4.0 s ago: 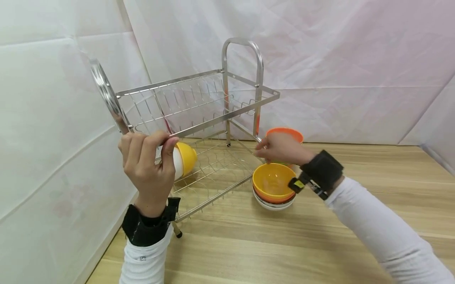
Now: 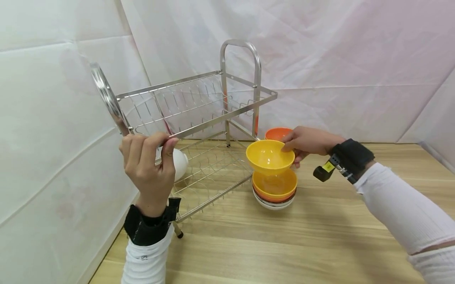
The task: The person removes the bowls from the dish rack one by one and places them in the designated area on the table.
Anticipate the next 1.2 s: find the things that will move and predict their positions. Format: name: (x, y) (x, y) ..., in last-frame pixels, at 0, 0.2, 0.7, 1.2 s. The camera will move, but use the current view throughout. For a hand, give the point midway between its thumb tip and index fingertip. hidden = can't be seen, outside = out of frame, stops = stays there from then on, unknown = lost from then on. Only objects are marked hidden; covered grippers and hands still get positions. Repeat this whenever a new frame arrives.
yellow plastic bowl: (270, 157) (274, 164) (275, 176) (275, 178)
right hand: (281, 153) (284, 158) (284, 170) (282, 166)

